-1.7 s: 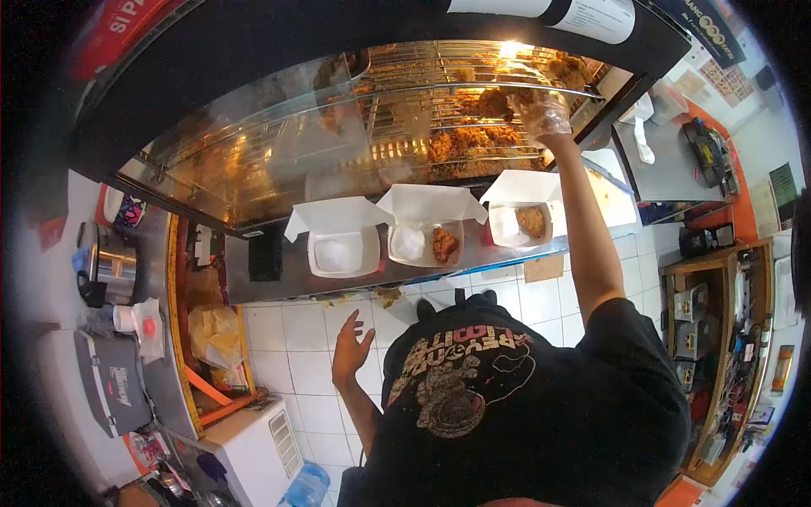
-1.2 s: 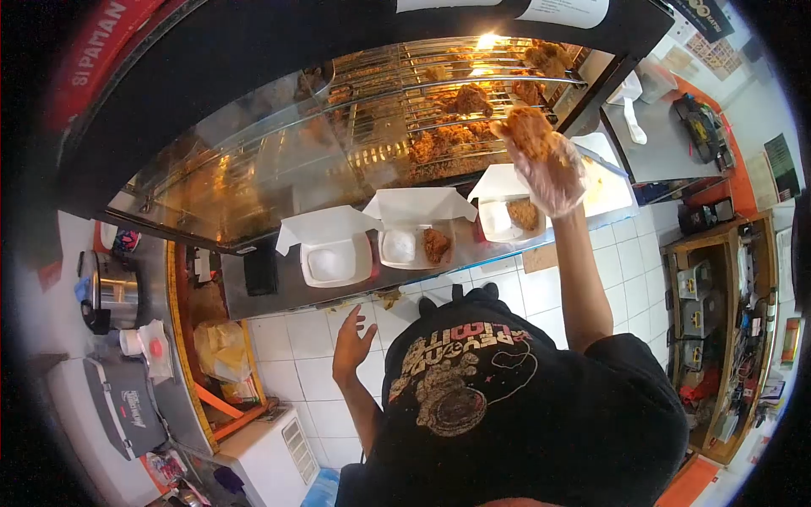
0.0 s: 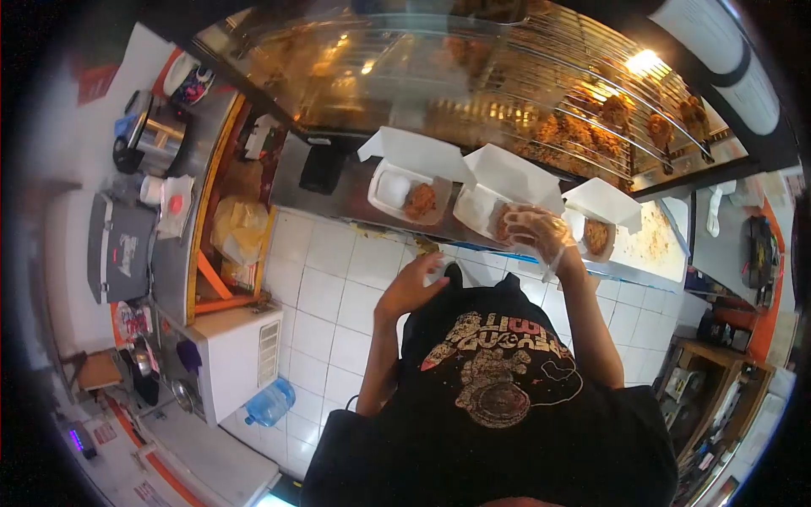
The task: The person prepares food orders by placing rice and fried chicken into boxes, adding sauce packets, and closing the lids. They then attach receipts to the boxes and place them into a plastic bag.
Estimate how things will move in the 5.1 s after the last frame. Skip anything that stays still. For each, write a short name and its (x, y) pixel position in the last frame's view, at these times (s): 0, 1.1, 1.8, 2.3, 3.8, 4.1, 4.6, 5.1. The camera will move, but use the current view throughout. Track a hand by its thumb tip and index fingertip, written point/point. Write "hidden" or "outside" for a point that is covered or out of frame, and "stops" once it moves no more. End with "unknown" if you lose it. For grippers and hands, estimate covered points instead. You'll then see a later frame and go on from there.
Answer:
white paper meal box: (409, 186) (409, 186) (409, 186) (409, 186) (409, 188) (428, 189) (622, 261) (711, 266)
white paper meal box: (494, 203) (494, 203) (494, 203) (494, 203) (495, 208) (518, 219) (655, 294) (710, 304)
white paper meal box: (593, 227) (593, 227) (593, 227) (593, 227) (583, 229) (617, 258) (689, 359) (719, 338)
sliding glass warmer door: (412, 82) (412, 82) (510, 107) (631, 140) (631, 140) (631, 140) (631, 140) hidden
white paper receipt: hidden (730, 68) (730, 68) (730, 68) (592, 288) (614, 320) (668, 398) (702, 370)
white paper receipt: hidden outside outside outside (453, 225) (467, 235) (620, 308) (697, 297)
left hand: (448, 283)/(443, 254) (685, 254)/(697, 202) (618, 130)/(588, 71) (683, 160)/(641, 92) (463, 196)/(452, 199) (483, 207)/(473, 200) (646, 288)/(638, 280) (716, 290)/(712, 282)
right hand: (532, 217)/(520, 208) (667, 274)/(686, 257) (654, 221)/(650, 198) (696, 260)/(696, 236) (606, 256)/(600, 264) (638, 293)/(624, 299) (689, 384)/(675, 389) (716, 358)/(708, 359)

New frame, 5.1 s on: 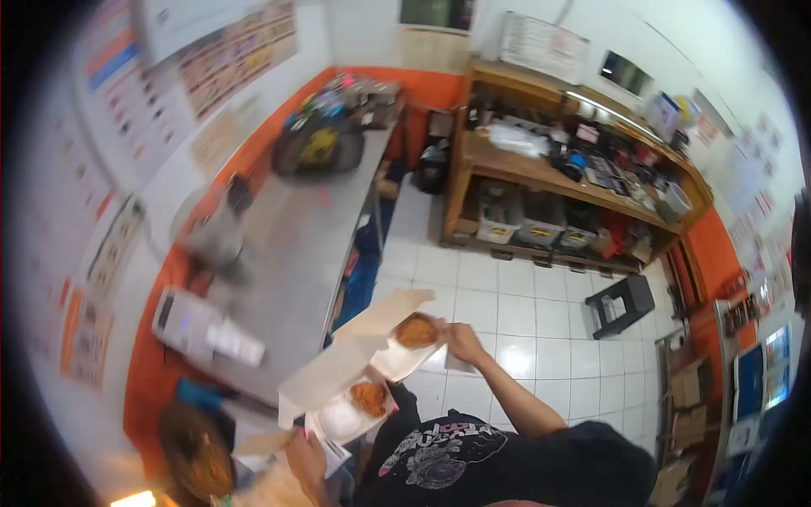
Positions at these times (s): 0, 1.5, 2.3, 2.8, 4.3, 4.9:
white paper meal box: (281, 454) (259, 295) (259, 295) (259, 295) (260, 299) (259, 292)
white paper meal box: (345, 399) (265, 249) stops
white paper meal box: (404, 337) (298, 191) (292, 201) (296, 207) stops
white paper receipt: (459, 361) (337, 211) (329, 218) (324, 211) stops
white paper receipt: (332, 454) hidden hidden (302, 238) (294, 284) (294, 284)
left hand: (312, 434)/(305, 435) (293, 235)/(289, 236) (305, 224)/(298, 221) (298, 229)/(287, 226) (281, 287)/(277, 283) (280, 267)/(278, 269)
right hand: (441, 327)/(444, 335) (329, 201)/(326, 201) (330, 205)/(324, 201) (319, 227)/(319, 229) (317, 265)/(311, 271) (328, 236)/(330, 237)

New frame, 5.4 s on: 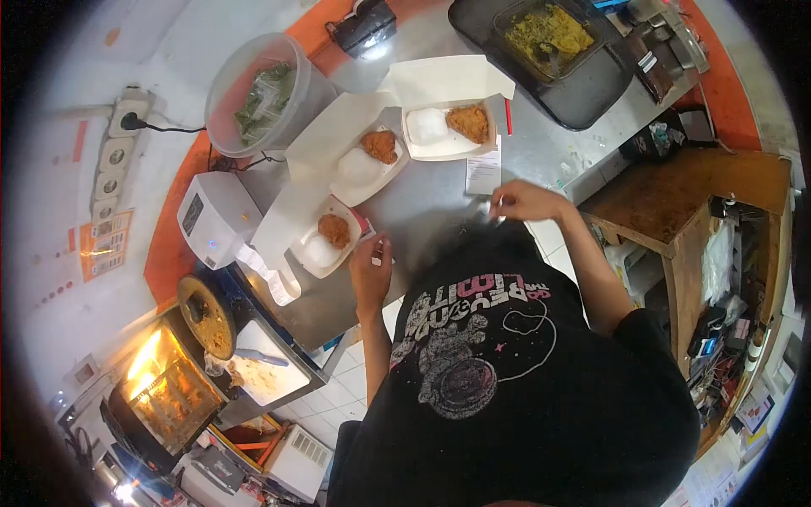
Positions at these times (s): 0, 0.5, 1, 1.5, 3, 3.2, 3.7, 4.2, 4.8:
red pen: (508, 117) (515, 109) (510, 177) (500, 183) (499, 182) (498, 186) (504, 155) stops
left hand: (388, 243)/(384, 235) (470, 216)/(480, 198) (489, 222)/(498, 204) (478, 224)/(486, 202) (494, 238)/(497, 205) (493, 235)/(497, 204) (527, 257)/(529, 256) (434, 194)/(424, 181) (436, 171)/(419, 155)
right hand: (498, 219)/(498, 217) (509, 127)/(517, 120) (495, 175)/(494, 171) (487, 181)/(484, 177) (493, 173)/(490, 172) (496, 175)/(493, 175) (512, 195)/(510, 178) (567, 263)/(562, 265) (499, 129)/(505, 140)

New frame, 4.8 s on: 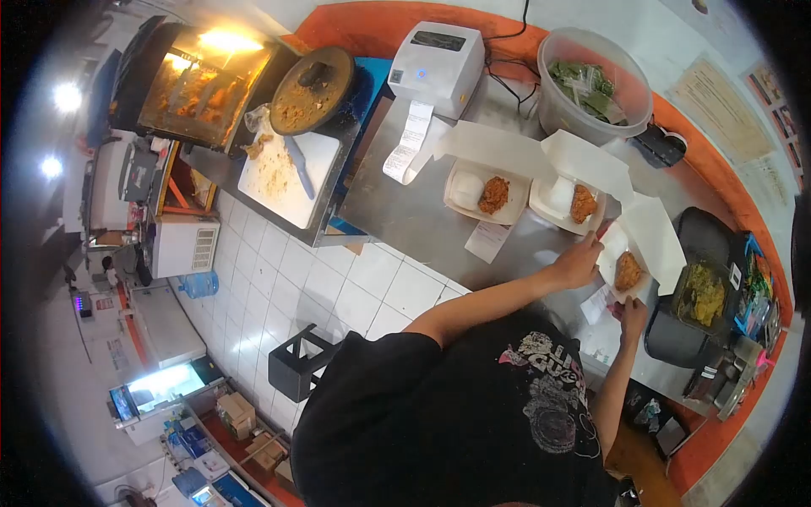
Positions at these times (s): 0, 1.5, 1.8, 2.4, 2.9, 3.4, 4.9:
white paper meal box: (630, 259) (631, 276) (635, 275) (626, 274) stops
strip of printed labels: (409, 142) (409, 142) (409, 142) (409, 142) (409, 142) (409, 142) (411, 165)
left hand: (592, 267)/(598, 247) (618, 297)/(630, 257) (623, 278)/(628, 239) (598, 293)/(619, 252) (600, 280)/(621, 265) (615, 288)/(621, 276) (387, 193)/(384, 164)
right hand: (629, 294)/(621, 302) (633, 303)/(652, 286) (655, 294)/(661, 280) (622, 309)/(647, 283) (629, 308)/(642, 285) (629, 309)/(637, 294) (402, 187)/(404, 187)

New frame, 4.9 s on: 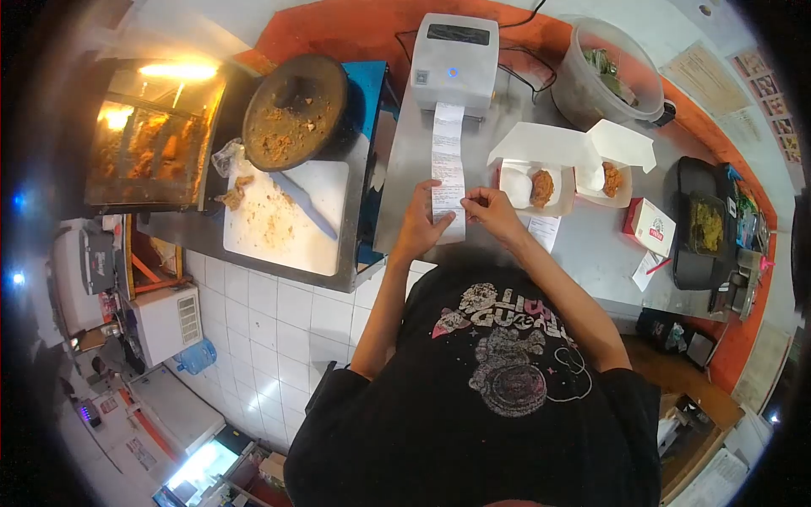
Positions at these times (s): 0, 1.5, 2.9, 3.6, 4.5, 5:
white paper meal box: (606, 174) (606, 174) (606, 174) (601, 175) (606, 188) (616, 188)
strip of printed labels: (447, 175) (456, 190) stops
small white sticker label: (449, 226) (593, 236) hidden hidden hidden hidden
left hand: (451, 213)/(439, 182) (581, 252)/(593, 232) (636, 246)/(645, 233) (578, 184)/(564, 168) (583, 204)/(591, 172) (596, 202)/(594, 165)
right hand: (463, 203)/(461, 202) (599, 244)/(589, 245) (640, 256)/(634, 265) (621, 203)/(619, 204) (617, 225)/(627, 189) (637, 203)/(636, 185)

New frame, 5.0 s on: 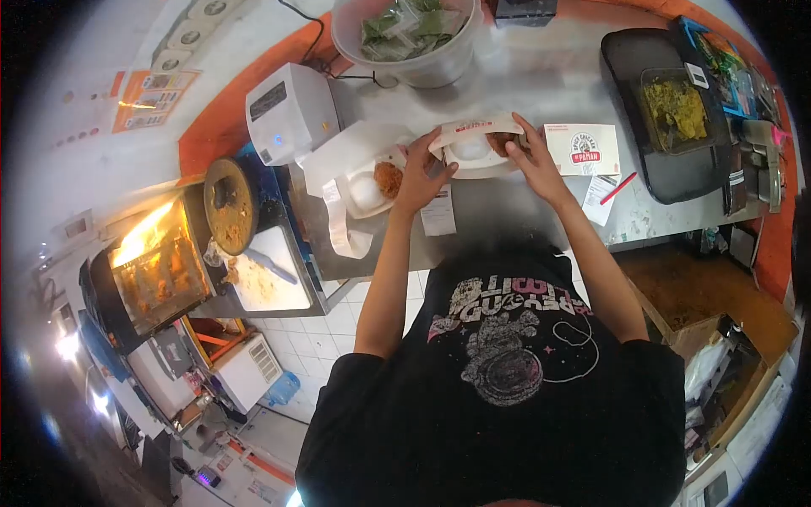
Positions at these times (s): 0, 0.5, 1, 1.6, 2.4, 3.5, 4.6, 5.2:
strip of printed labels: (341, 222) (341, 222) (341, 222) (337, 242) (339, 202) (332, 204) (335, 218) (335, 218)
small white sticker label: hidden hidden hidden hidden (338, 240) (277, 220) (486, 173) (496, 169)
left hand: (459, 172)/(441, 132) (465, 200)/(445, 148) (460, 183)/(457, 151) (351, 204)/(343, 197) (336, 243)/(329, 229) (290, 217)/(291, 214) (478, 173)/(481, 145) (476, 173)/(481, 147)
right hand: (507, 149)/(512, 120) (504, 186)/(513, 138) (511, 171)/(503, 142) (525, 184)/(514, 160) (332, 225)/(344, 214) (337, 224)/(340, 216) (491, 173)/(487, 179) (490, 172)/(497, 179)

